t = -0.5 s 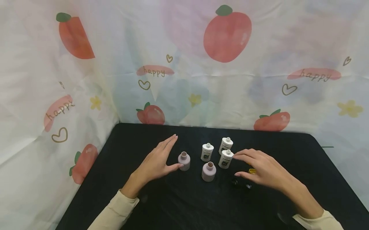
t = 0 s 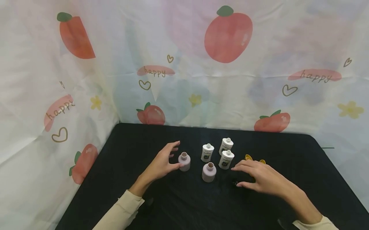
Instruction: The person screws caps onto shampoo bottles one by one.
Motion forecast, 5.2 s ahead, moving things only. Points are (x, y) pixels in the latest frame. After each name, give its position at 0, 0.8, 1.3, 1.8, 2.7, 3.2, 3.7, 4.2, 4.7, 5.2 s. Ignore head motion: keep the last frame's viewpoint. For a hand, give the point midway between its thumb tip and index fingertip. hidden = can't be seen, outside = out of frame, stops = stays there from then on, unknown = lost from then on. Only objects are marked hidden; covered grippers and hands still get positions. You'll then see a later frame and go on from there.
pale pink shampoo bottle: (184, 163) (184, 162) (184, 162) (183, 160) (181, 150) (186, 147) (191, 145) (197, 147) (202, 150) (204, 151)
black bottle cap: (236, 183) (236, 183) (235, 182) (234, 180) (234, 167) (232, 156) (230, 148) (223, 140) (217, 136) (217, 135)
left hand: (188, 153) (192, 159) (192, 160) (190, 157) (189, 146) (193, 144) (197, 143) (204, 144) (209, 147) (211, 149)
right hand: (241, 178) (241, 181) (240, 182) (240, 180) (240, 168) (239, 157) (236, 148) (229, 142) (222, 138) (223, 137)

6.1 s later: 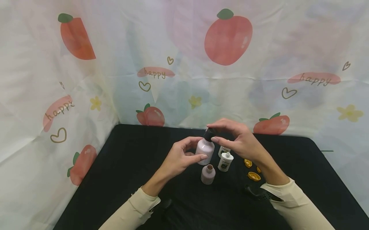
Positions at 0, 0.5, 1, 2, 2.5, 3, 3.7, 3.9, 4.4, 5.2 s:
right hand: (217, 135) (216, 136) (218, 136) (211, 139) (215, 137) (218, 137) (215, 139) (214, 139) (212, 141) (217, 140)

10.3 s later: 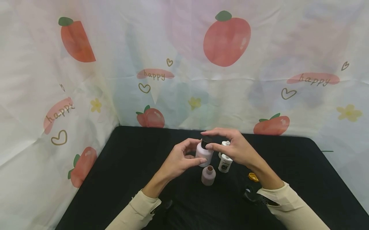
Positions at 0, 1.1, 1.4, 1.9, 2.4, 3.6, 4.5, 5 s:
pale pink shampoo bottle: (204, 154) (203, 151) (202, 151) (200, 151) (196, 152) (186, 159) (178, 165) (174, 169)
black bottle cap: (206, 141) (205, 136) (203, 137) (202, 139) (198, 144) (187, 151) (178, 156) (172, 160)
left hand: (210, 151) (211, 148) (209, 148) (208, 149) (205, 151) (194, 158) (186, 162) (181, 165)
right hand: (212, 141) (208, 137) (206, 138) (207, 140) (204, 145) (192, 152) (183, 157) (177, 160)

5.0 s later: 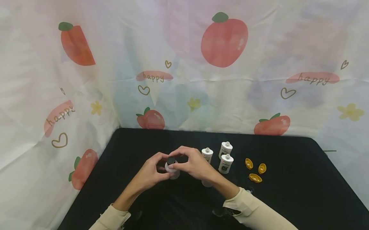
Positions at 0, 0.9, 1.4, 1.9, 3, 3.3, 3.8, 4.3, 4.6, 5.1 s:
pale pink shampoo bottle: (172, 170) (163, 179) (159, 182) (159, 184) (154, 184) stops
black bottle cap: (171, 162) (160, 171) (155, 173) (155, 176) hidden hidden hidden (154, 176) stops
left hand: (180, 166) (170, 175) (166, 177) (165, 179) (186, 163) (194, 162) (203, 166) (210, 169) (213, 171) (217, 174)
right hand: (176, 161) (166, 169) (162, 172) (162, 174) (195, 159) (206, 157) (222, 165) (235, 171) (242, 177) (251, 183)

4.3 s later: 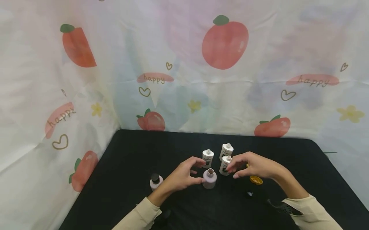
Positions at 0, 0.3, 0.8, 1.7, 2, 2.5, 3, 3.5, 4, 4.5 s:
pale pink shampoo bottle: (209, 180) (209, 180) (210, 179) (210, 180) (211, 180) (210, 178) (205, 173) (200, 164) (196, 156) (194, 153)
black bottle cap: (250, 194) (250, 194) (250, 194) (249, 193) (248, 192) (244, 187) (237, 170) (231, 157) (221, 149) (215, 144)
left hand: (211, 170) (214, 172) (218, 176) (218, 178) (219, 179) (218, 177) (213, 170) (207, 161) (204, 153) (202, 152)
right hand: (236, 173) (243, 178) (252, 185) (255, 189) (254, 191) (249, 189) (243, 170) (236, 156) (226, 149) (221, 145)

